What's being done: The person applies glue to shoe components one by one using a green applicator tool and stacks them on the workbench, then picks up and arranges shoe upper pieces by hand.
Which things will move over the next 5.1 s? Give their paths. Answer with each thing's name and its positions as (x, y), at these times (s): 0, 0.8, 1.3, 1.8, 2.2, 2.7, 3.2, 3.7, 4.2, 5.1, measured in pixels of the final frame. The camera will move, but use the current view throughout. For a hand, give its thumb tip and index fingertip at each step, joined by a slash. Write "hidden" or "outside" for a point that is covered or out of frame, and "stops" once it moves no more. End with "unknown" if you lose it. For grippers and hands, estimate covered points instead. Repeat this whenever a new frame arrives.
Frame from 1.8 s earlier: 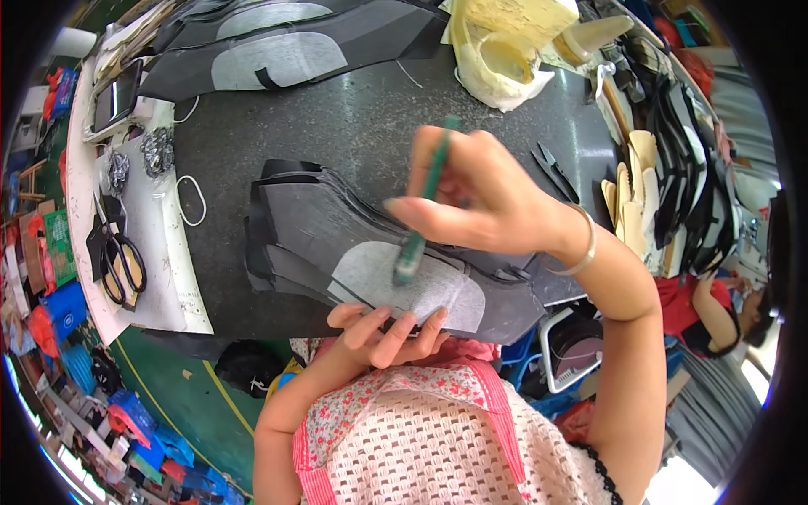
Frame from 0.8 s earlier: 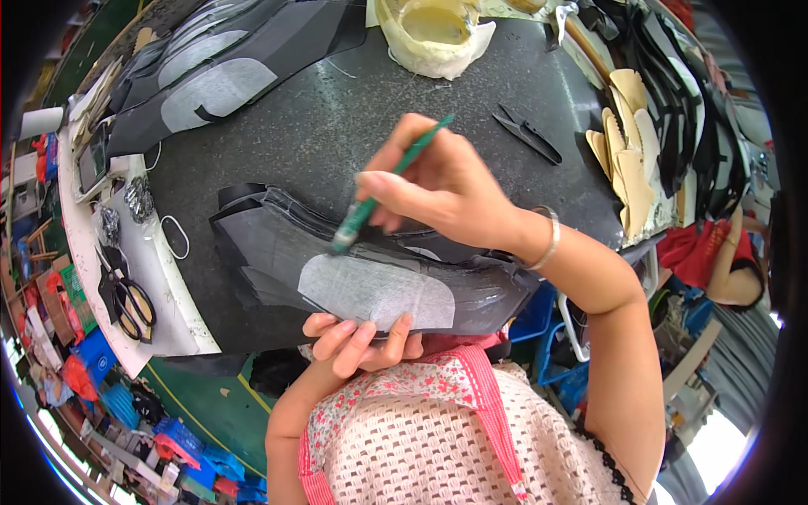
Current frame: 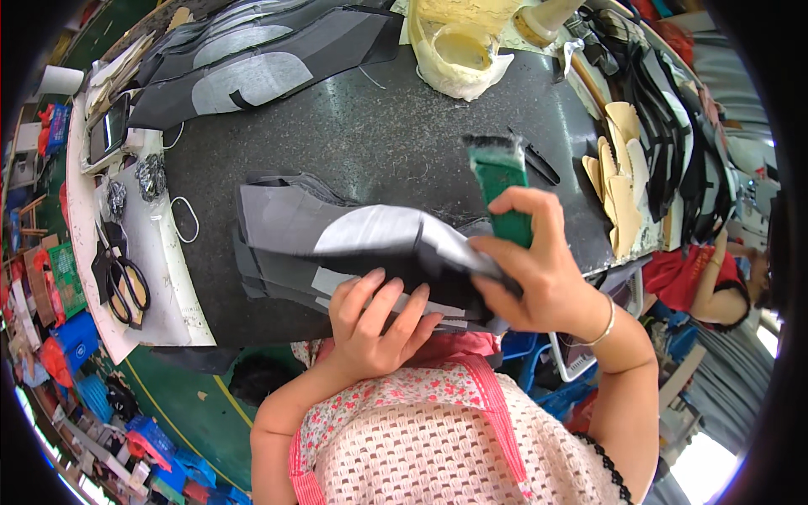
green glue brush: (504, 192) (294, 59) (473, 18) (463, 73) (286, 191) (492, 245) (509, 219) (513, 236) (477, 173) (328, 94)
black shoe piece with white patch: (391, 237) (245, 128) (246, 98) stops
black shoe piece with white patch: (360, 289) (360, 289) (360, 289) (360, 289) (360, 289) (360, 289) (360, 289) (360, 289) (397, 226) (263, 162)
left hand: (434, 312)/(423, 293) (174, 153)/(165, 143) (182, 141)/(128, 165) (414, 328)/(411, 318) (417, 317)/(415, 321) (405, 329)/(412, 332) (392, 339)/(391, 342) (379, 341)/(382, 342) (441, 320)/(432, 274) (188, 202)/(177, 177)
right hand: (489, 274)/(483, 241) (332, 133)/(312, 113) (449, 31)/(453, 9) (463, 49)/(468, 73) (276, 216)/(285, 198) (484, 265)/(489, 236) (497, 220)/(503, 212) (506, 228)/(508, 219) (474, 252)/(470, 227) (362, 175)/(337, 150)

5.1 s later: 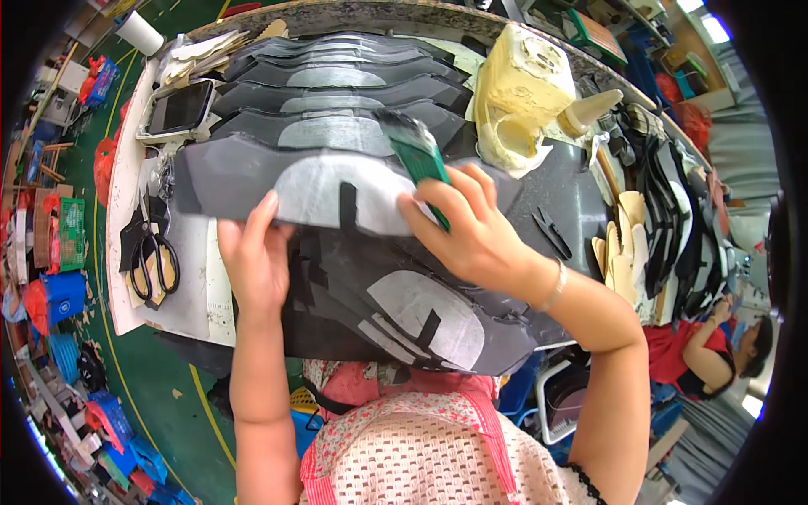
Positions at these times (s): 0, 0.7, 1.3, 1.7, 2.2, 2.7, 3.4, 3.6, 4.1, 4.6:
green glue brush: (417, 154) (541, 130) (398, 203) (483, 269) (561, 296) (536, 242) (377, 144) (419, 132) (561, 143) (391, 231)
black shoe piece with white patch: (346, 193) (338, 149) stops
black shoe piece with white patch: (427, 316) (427, 316) (427, 316) (427, 316) (427, 316) (456, 265) (331, 185) (338, 190) stops
left hand: (265, 207)/(256, 180) (414, 331)/(401, 312) (442, 361)/(446, 347) (439, 367)/(439, 355) (432, 371)/(422, 361) (445, 352)/(441, 335) (283, 188)/(267, 166) (273, 192)/(215, 187) (442, 372)/(446, 359) (439, 363)/(445, 358)
right hand: (428, 226)/(416, 202) (539, 127)/(541, 127) (389, 208)/(399, 208) (471, 279)/(483, 269) (543, 307)/(556, 295) (533, 310)/(534, 293) (399, 208)/(390, 185) (435, 196)/(416, 159) (556, 123)/(560, 139) (382, 243)/(395, 227)

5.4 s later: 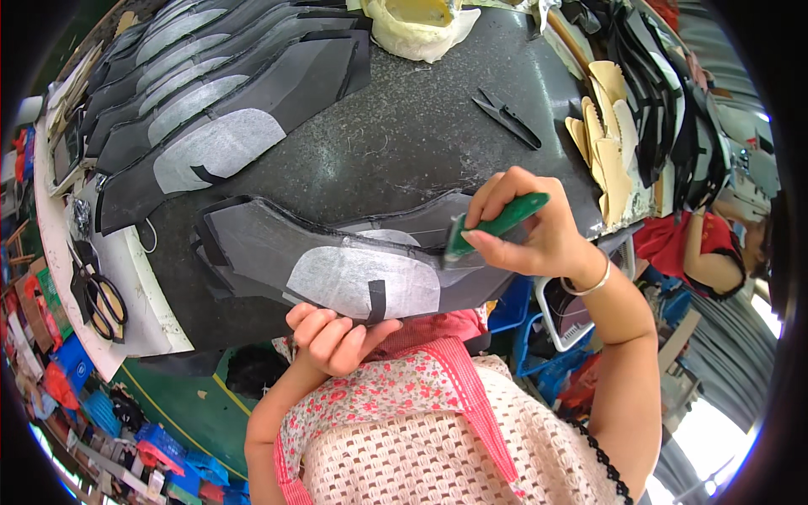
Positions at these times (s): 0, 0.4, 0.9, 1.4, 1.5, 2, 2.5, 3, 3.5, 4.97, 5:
green glue brush: (495, 227) (453, 198) (427, 109) (252, 83) (281, 67) outside (243, 213) (424, 248) (474, 205) (449, 96) (414, 113)
black shoe piece with white patch: (364, 282) (361, 245) (299, 259) (235, 167) (228, 172) (206, 155) (197, 157) stops
black shoe piece with striped white patch: hidden hidden hidden (353, 291) (353, 291) (353, 291) (353, 291) (353, 291) (353, 291) (282, 256) (272, 253)
left hand: (396, 327)/(367, 321) (397, 320)/(385, 305) (337, 353)/(309, 283) (192, 196)/(134, 206) (177, 202)/(106, 229) (229, 188)/(226, 166) (382, 326)/(386, 314) (383, 319)/(386, 313) (386, 330)/(373, 334) (372, 338)/(339, 292) (330, 335)/(293, 280)
right hand: (478, 242)/(494, 218) (445, 296)/(443, 251) (456, 264)/(420, 226) (303, 156)/(273, 136) (328, 155)/(279, 118) outside (246, 216)/(247, 205) (419, 276)/(414, 241) (460, 223)/(473, 197) (447, 259)/(429, 228) (427, 254)/(402, 226)

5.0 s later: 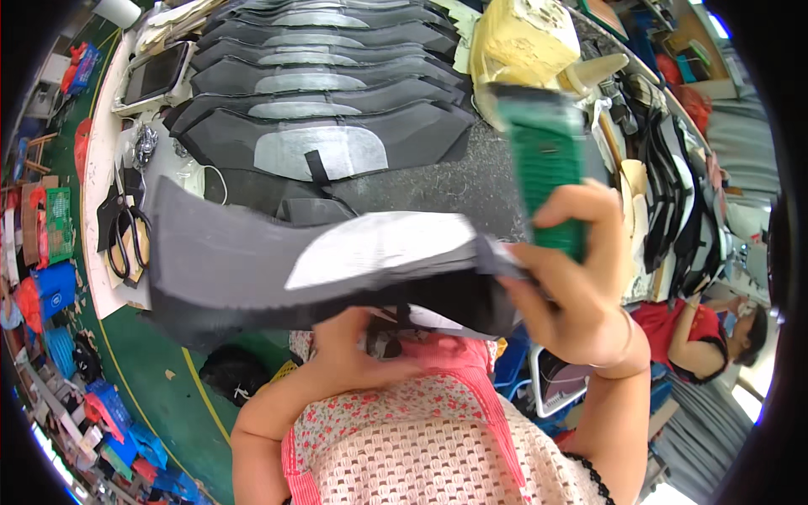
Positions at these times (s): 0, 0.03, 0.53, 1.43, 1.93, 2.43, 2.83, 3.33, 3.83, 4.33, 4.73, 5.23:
green glue brush: (545, 170) (519, 174) (383, 118) (365, 222) (460, 256) (529, 254) (467, 236) (511, 238) (516, 213) (478, 175) (351, 145) (531, 65)
black shoe piece with striped white patch: (381, 249) (370, 245) (323, 175) (319, 167) stops
black shoe piece with white patch: hidden hidden (411, 294) (411, 294) (411, 294) (411, 294) (411, 294) (411, 294) (419, 258) (357, 266) (322, 196) (331, 200)
black shoe piece with white patch: hidden hidden hidden hidden hidden hidden hidden hidden hidden (409, 321) (409, 321) (422, 304)
left hand: (411, 348)/(396, 300) (382, 334)/(362, 278) (257, 179)/(197, 169) (422, 336)/(435, 325) (418, 333)/(432, 324) (407, 340)/(430, 331) (406, 340)/(429, 329) (421, 330)/(433, 323) (416, 321)/(433, 314) (346, 349)/(308, 273) (265, 206)/(222, 194) (425, 333)/(446, 312)
right hand: (512, 281)/(515, 252) (497, 276)/(496, 248) (398, 189)/(380, 162) (374, 221)/(377, 220) (457, 278)/(458, 261) (517, 267)/(527, 255) (462, 236)/(473, 235) (472, 324)/(485, 276) (499, 290)/(504, 270) (473, 283)/(467, 261) (383, 217)/(374, 201) (532, 67)/(539, 73)

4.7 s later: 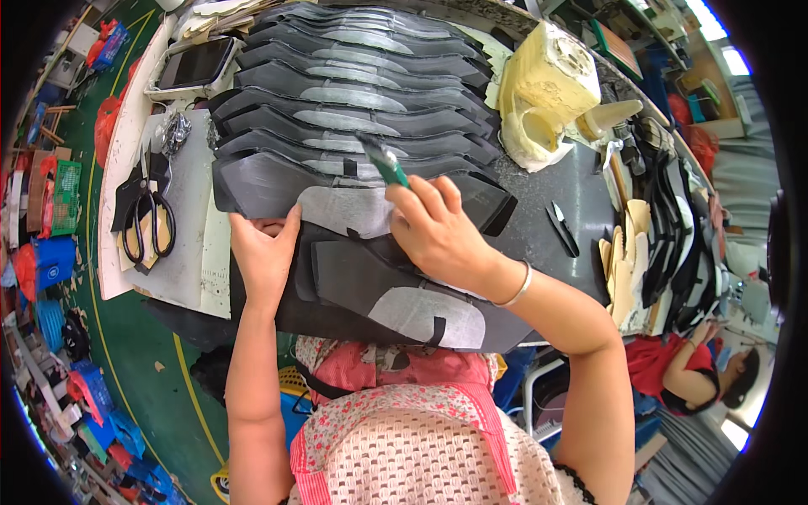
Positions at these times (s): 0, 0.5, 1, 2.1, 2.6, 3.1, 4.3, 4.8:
green glue brush: (385, 164) (556, 108) (482, 225) (547, 287) (504, 247) (562, 253) (465, 208) (496, 183)
black shoe piece with white patch: (427, 317) (435, 321) (436, 330) (436, 330) (430, 297) (484, 313) (362, 251) (363, 240)
left hand: (292, 212)/(249, 195) (435, 350)/(457, 331) (432, 361)/(449, 353) (424, 360)/(445, 351) (449, 354)/(467, 341) (420, 351)/(440, 336) (299, 243)/(284, 222) (338, 287)/(292, 271)
right hand: (407, 236)/(401, 220) (557, 110)/(562, 116) (497, 222)/(495, 216) (533, 297)/(544, 286) (488, 316)/(487, 294) (532, 323)/(538, 310) (444, 260)/(438, 240) (446, 273)/(461, 221)

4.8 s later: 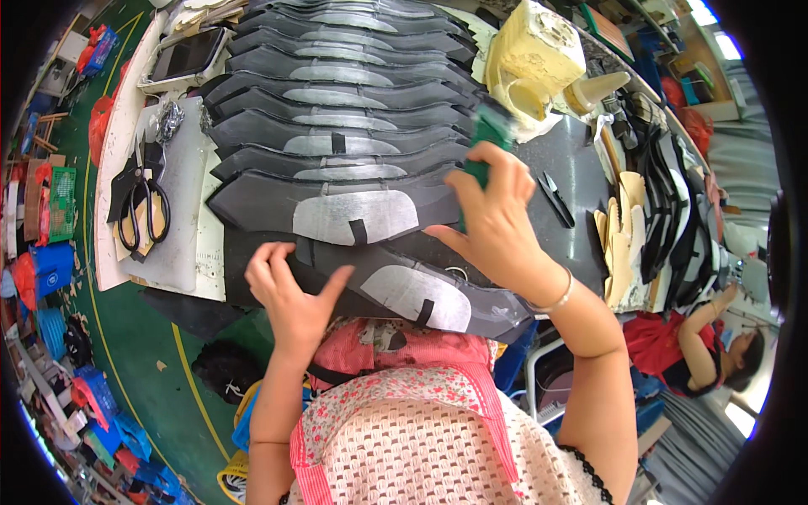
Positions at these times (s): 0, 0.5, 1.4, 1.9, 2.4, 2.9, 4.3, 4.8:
green glue brush: (485, 151) (530, 248) (568, 86) (478, 94) (277, 184) (452, 199) (480, 98) (480, 98)
black shoe piece with white patch: (417, 297) (407, 322) (352, 246) (349, 238) stops
bundle of black and grey shoe uppers: hidden hidden hidden hidden hidden hidden (679, 260) (718, 247)
left hand: (332, 264)/(286, 248) (328, 323)/(305, 297) (348, 276)/(367, 262) (354, 277)/(364, 257) (354, 280)/(368, 256) (349, 281)/(362, 254) (312, 267)/(319, 254) (313, 266)/(320, 254)
right hand: (440, 244)/(451, 190) (486, 305)/(506, 290) (560, 86)/(564, 88) (497, 76)/(495, 94) (272, 207)/(267, 186) (450, 215)/(450, 189) (675, 243)/(683, 268) (697, 257)/(706, 268)

